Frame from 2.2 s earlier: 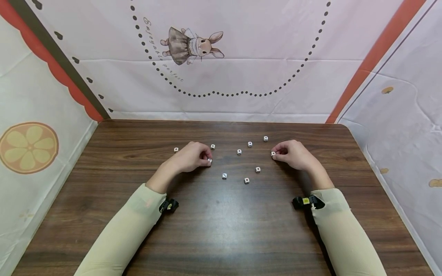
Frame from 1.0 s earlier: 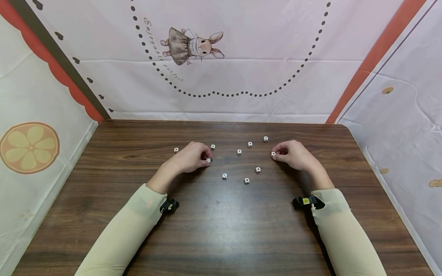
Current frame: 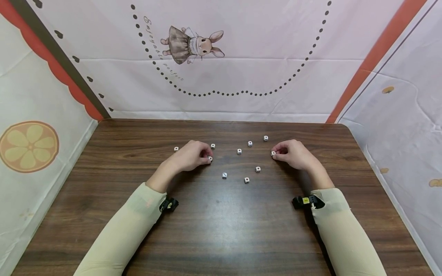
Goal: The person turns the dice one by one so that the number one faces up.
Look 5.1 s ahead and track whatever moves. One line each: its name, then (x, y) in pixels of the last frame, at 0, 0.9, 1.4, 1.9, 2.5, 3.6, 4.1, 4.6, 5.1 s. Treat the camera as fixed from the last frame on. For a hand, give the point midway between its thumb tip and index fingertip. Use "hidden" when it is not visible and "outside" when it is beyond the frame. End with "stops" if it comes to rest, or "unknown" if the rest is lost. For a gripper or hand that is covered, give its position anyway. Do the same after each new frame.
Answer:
left hand: (208, 160) (205, 160) (208, 161) (219, 169) (223, 177) (221, 176) (219, 176) (219, 177) (222, 179)

